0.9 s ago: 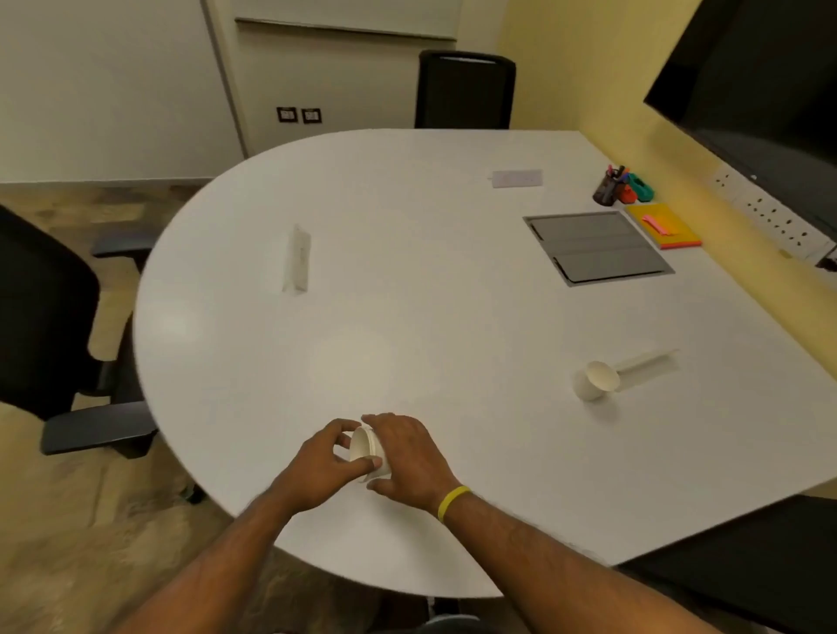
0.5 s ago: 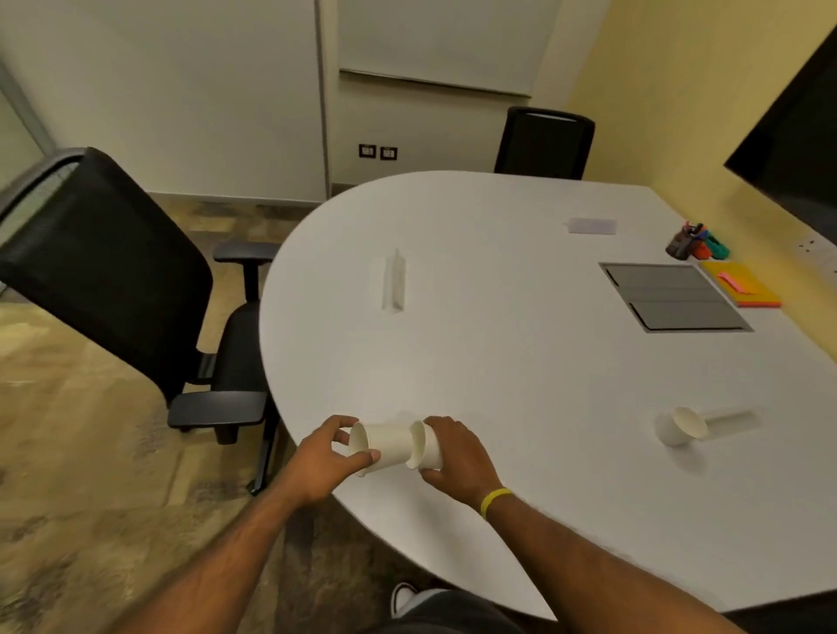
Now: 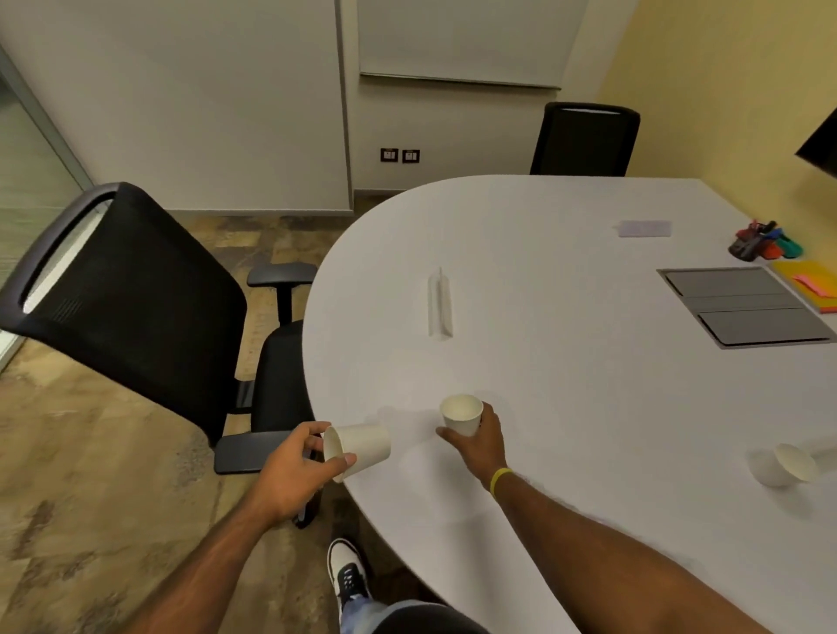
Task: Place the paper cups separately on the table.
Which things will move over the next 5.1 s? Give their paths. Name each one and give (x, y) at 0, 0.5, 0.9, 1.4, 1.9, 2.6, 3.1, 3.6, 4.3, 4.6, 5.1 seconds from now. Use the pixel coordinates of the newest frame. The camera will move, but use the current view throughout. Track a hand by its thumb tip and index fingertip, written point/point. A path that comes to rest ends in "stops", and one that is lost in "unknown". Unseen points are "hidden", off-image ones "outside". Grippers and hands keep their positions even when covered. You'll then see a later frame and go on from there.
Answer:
white paper cup: (462, 414) (451, 351) (451, 357) stops
white paper cup: (357, 448) (331, 372) (323, 355) (219, 318) (116, 286) (154, 208) (152, 142) (208, 138) (330, 135) (373, 141) (444, 132)
left hand: (349, 453)/(331, 423) (324, 378)/(314, 357) (314, 360)/(311, 340) (208, 333)/(226, 300) (75, 288)/(103, 246) (34, 175)/(56, 143) (70, 120)/(105, 101) (157, 107)/(192, 93) (297, 104)/(324, 99) (355, 113)/(381, 109) (428, 110)/(454, 106)
right hand: (435, 428)/(467, 404) (429, 357)/(461, 348) (423, 372)/(466, 366) (214, 356)/(260, 314) (122, 312)/(158, 278) (137, 213)/(169, 201) (139, 147)/(165, 140) (200, 134)/(224, 135) (322, 132)/(341, 138) (369, 136)/(386, 140) (438, 129)/(453, 136)

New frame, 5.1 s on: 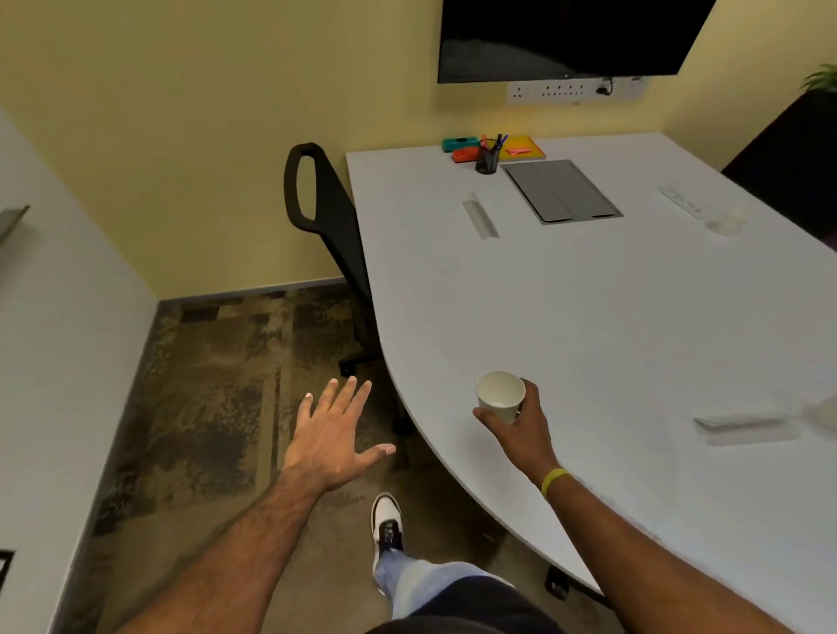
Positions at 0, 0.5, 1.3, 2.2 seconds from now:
white paper cup: (500, 396) (458, 307) (482, 246) (503, 237)
left hand: (393, 439)/(363, 376) (377, 302)/(369, 261) (421, 233)/(431, 216) (436, 240)/(445, 223)
right hand: (475, 412)/(509, 380) (436, 311)/(467, 299) (464, 249)/(491, 247) (485, 253)/(519, 255)

